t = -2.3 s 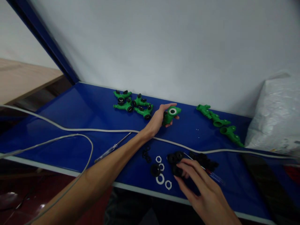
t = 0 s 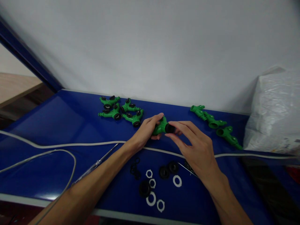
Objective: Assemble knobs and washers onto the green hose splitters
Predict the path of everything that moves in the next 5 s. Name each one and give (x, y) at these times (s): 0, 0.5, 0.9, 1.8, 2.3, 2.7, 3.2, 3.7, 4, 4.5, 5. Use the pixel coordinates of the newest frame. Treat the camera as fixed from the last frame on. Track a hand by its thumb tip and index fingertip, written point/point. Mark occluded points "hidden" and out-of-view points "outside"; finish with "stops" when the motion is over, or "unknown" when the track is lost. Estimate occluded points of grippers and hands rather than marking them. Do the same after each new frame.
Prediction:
right hand: (169, 134)/(167, 125) (170, 135)/(168, 125) (166, 136)/(174, 132) (164, 140)/(170, 125) (166, 139)/(168, 124) (168, 137)/(167, 125) (169, 136)/(169, 125) (169, 138)/(165, 127) (167, 137)/(169, 129) (166, 137)/(169, 131) (166, 137)/(166, 128)

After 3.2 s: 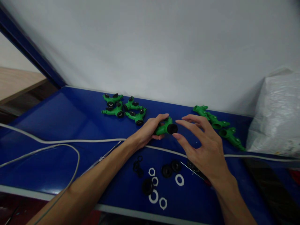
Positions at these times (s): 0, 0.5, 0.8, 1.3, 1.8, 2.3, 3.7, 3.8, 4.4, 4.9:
left hand: (170, 114)/(167, 126) (169, 114)/(167, 127) (171, 115)/(168, 128) (171, 114)/(169, 126) (170, 114)/(169, 126) (171, 115)/(168, 127) (171, 114)/(172, 117) (170, 114)/(171, 113) (170, 116)/(168, 126) (169, 115)/(171, 116)
right hand: (173, 135)/(174, 123) (173, 136)/(169, 125) (171, 136)/(173, 128) (170, 135)/(173, 130) (170, 136)/(170, 127) (169, 137)/(170, 129) (169, 134)/(175, 131) (170, 132)/(177, 131) (168, 138)/(168, 132) (168, 134)/(174, 131)

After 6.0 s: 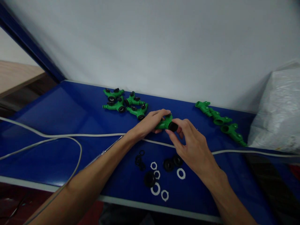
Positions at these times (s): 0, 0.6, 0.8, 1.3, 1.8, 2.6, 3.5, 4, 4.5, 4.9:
green Y-shaped hose splitter: (165, 123) (171, 118) (169, 122) (171, 119) (169, 121) (170, 122) (161, 113) (167, 117) (172, 120) (172, 120)
black threaded adapter ring: (173, 127) (178, 124) (176, 127) (177, 125) (176, 126) (177, 126) (169, 108) (174, 118) (176, 124) (176, 123)
small white washer: (154, 166) (154, 166) (154, 166) (154, 166) (154, 166) (154, 166) (154, 166) (171, 136) (178, 124) (178, 123)
left hand: (171, 110)/(170, 119) (171, 108)/(172, 105) (171, 110)/(172, 116) (171, 109)/(172, 109) (172, 110)/(170, 117) (176, 111)/(175, 118) (165, 99)/(169, 108) (173, 107)/(174, 112) (178, 113)/(178, 115) (177, 113)/(177, 113)
right hand: (169, 131)/(170, 124) (172, 127)/(180, 126) (169, 129)/(176, 127) (171, 128)/(177, 126) (170, 129)/(174, 124) (169, 130)/(175, 122) (156, 168)/(153, 170) (169, 136)/(173, 139) (177, 123)/(185, 122) (176, 122)/(179, 119)

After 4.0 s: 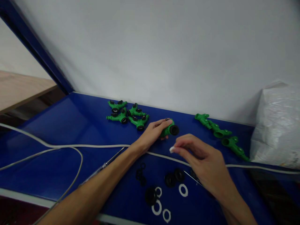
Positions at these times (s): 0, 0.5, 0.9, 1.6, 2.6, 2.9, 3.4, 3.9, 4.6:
green Y-shaped hose splitter: (168, 129) (173, 132) (173, 132) (172, 131) (174, 131) (173, 133) (173, 130) stops
black threaded adapter ring: (174, 130) (177, 136) (177, 135) (177, 136) (177, 138) (176, 140) (176, 136) stops
small white washer: (172, 149) (179, 137) (178, 136) (177, 137) (178, 139) (177, 140) (177, 137) (175, 136) (178, 137)
left hand: (173, 120)/(175, 124) (178, 126)/(178, 127) (177, 125)/(177, 125) (177, 126)/(177, 124) (176, 126)/(178, 123) (177, 128)/(178, 124) (173, 126)/(175, 123) (172, 126)/(171, 115) (175, 127)/(173, 114)
right hand: (171, 149)/(174, 152) (178, 136)/(186, 135) (177, 135)/(179, 132) (178, 136)/(178, 136) (176, 139)/(179, 137) (175, 140)/(179, 139) (175, 137)/(177, 133) (174, 136)/(177, 132) (176, 136)/(179, 137)

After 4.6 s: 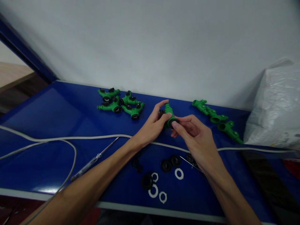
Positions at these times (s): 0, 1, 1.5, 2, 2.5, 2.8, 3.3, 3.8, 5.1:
black threaded adapter ring: (173, 123) (178, 119) (178, 121) (183, 118) (176, 120) (175, 122) stops
left hand: (172, 114)/(169, 101) (174, 107)/(168, 103) (173, 110)/(173, 111) (175, 111)/(173, 110) (174, 109)/(165, 118) (172, 109)/(170, 113) (172, 110)/(170, 112) (173, 111)/(169, 113) (175, 108)/(176, 114)
right hand: (172, 123)/(175, 124) (176, 120)/(177, 115) (176, 121)/(176, 117) (181, 117)/(181, 112) (178, 120)/(177, 113) (173, 124)/(172, 113) stops

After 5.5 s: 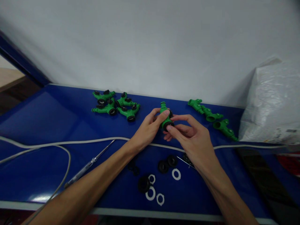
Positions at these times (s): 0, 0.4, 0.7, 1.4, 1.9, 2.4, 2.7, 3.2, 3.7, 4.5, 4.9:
green Y-shaped hose splitter: (165, 116) (165, 113) (167, 113) (165, 118) (166, 116) (165, 116) (165, 118) (164, 116) (158, 124) (128, 116) (128, 116)
black threaded adapter ring: (169, 126) (173, 122) (178, 120) (174, 122) (175, 122) (174, 124) (175, 123) (172, 122) hidden hidden hidden
left hand: (172, 111)/(171, 114) (168, 109)/(166, 110) (168, 112)/(165, 109) (171, 112)/(163, 116) (171, 114)/(163, 108) (173, 116)/(172, 109) (168, 107)/(172, 108) (166, 108)/(167, 114) (164, 119)/(161, 115) (162, 118)/(166, 116) (166, 122)/(166, 124)
right hand: (165, 126)/(171, 121) (171, 121)/(173, 118) (175, 119)/(175, 114) (173, 121)/(171, 115) (173, 121)/(172, 117) (171, 122)/(172, 120) (173, 121)/(172, 118) (165, 127)/(170, 118) (170, 120)/(167, 123) (169, 121)/(164, 127) (174, 119)/(172, 125)

